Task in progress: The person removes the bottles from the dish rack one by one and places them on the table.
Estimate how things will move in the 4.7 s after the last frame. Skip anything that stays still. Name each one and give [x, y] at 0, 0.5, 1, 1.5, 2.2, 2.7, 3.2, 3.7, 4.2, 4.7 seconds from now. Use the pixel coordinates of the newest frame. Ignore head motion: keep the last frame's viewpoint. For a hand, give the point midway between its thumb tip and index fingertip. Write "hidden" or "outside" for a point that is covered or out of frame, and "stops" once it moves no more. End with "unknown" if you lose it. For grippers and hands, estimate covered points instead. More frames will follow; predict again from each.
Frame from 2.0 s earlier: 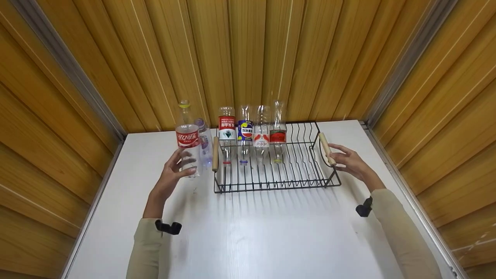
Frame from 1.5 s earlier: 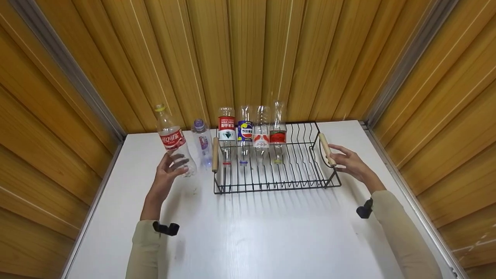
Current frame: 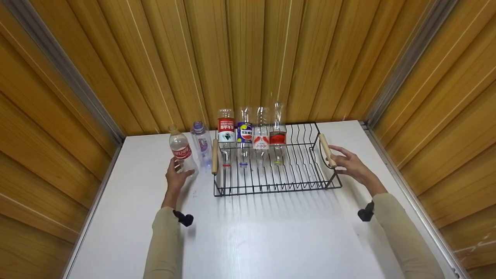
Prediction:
left hand: [190, 166] [192, 163] [193, 164] [193, 164] [176, 172] [194, 176] [216, 172] [223, 173] stops
right hand: [334, 154] [334, 154] [334, 154] [334, 154] [334, 153] [334, 153] [334, 153] [334, 153] [333, 153] [330, 139]

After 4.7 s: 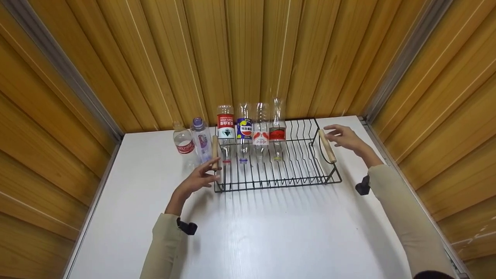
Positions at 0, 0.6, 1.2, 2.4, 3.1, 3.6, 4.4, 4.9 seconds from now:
clear bottle with red and green label and yellow neck ring: [277, 131] [277, 131] [277, 131] [280, 131] [278, 130] [283, 130] [291, 128] [295, 126]
right hand: [329, 135] [302, 134] [289, 137] [285, 140] [287, 138] [292, 139] [301, 137] [306, 135]

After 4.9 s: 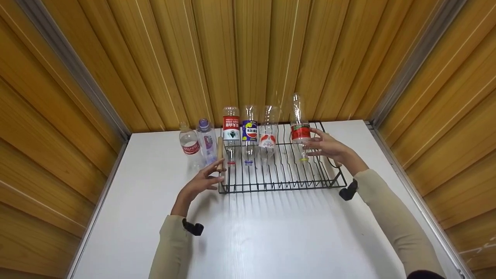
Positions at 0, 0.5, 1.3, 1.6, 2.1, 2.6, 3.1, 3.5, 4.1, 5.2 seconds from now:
clear bottle with red and green label and yellow neck ring: [300, 129] [294, 130] [281, 147] [278, 156] [275, 158] [271, 162] [269, 168] [267, 173] [264, 174] [210, 158]
left hand: [228, 171] [228, 171] [229, 171] [228, 171] [226, 168] [229, 161] [247, 171] [252, 178] [248, 181] [202, 177]
right hand: [311, 138] [308, 139] [304, 151] [304, 153] [300, 155] [296, 157] [293, 160] [291, 166] [295, 164] [335, 144]

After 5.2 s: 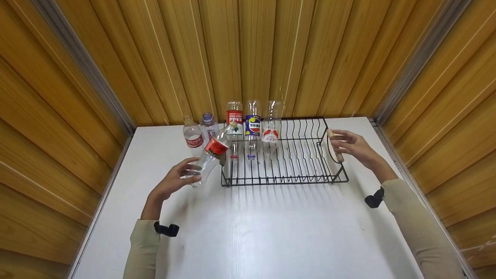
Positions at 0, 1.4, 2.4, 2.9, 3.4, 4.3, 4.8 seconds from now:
clear bottle with red and green label and yellow neck ring: [213, 152] [176, 160] [170, 166] [172, 159] [175, 153] [178, 146] [178, 145]
left hand: [205, 170] [186, 179] [178, 176] [180, 170] [184, 166] [186, 160] [182, 162]
right hand: [337, 140] [340, 152] stops

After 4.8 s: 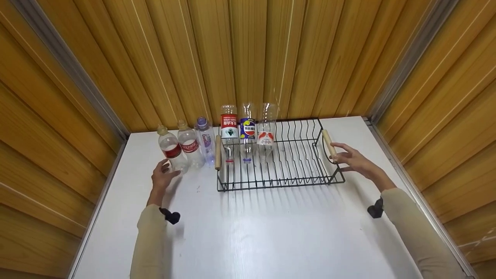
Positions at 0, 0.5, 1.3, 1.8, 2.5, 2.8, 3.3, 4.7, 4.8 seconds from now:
left hand: [177, 168] [173, 174] [206, 173] [223, 170] stops
right hand: [337, 153] [337, 153] [337, 153] [337, 152] [337, 152] [336, 150] [326, 141] [278, 137] [276, 138]

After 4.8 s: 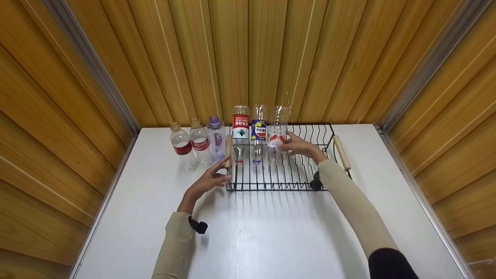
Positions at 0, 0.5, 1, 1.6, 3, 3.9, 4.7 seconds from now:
clear bottle with white and orange-red label: [277, 137] [275, 137] [279, 136] [287, 134] [281, 147] [280, 157] [276, 166]
left hand: [234, 169] [234, 169] [234, 168] [234, 169] [234, 168] [232, 167] [248, 164]
right hand: [287, 141] [283, 142] [285, 142] [293, 142] [298, 148] [298, 156] [295, 163]

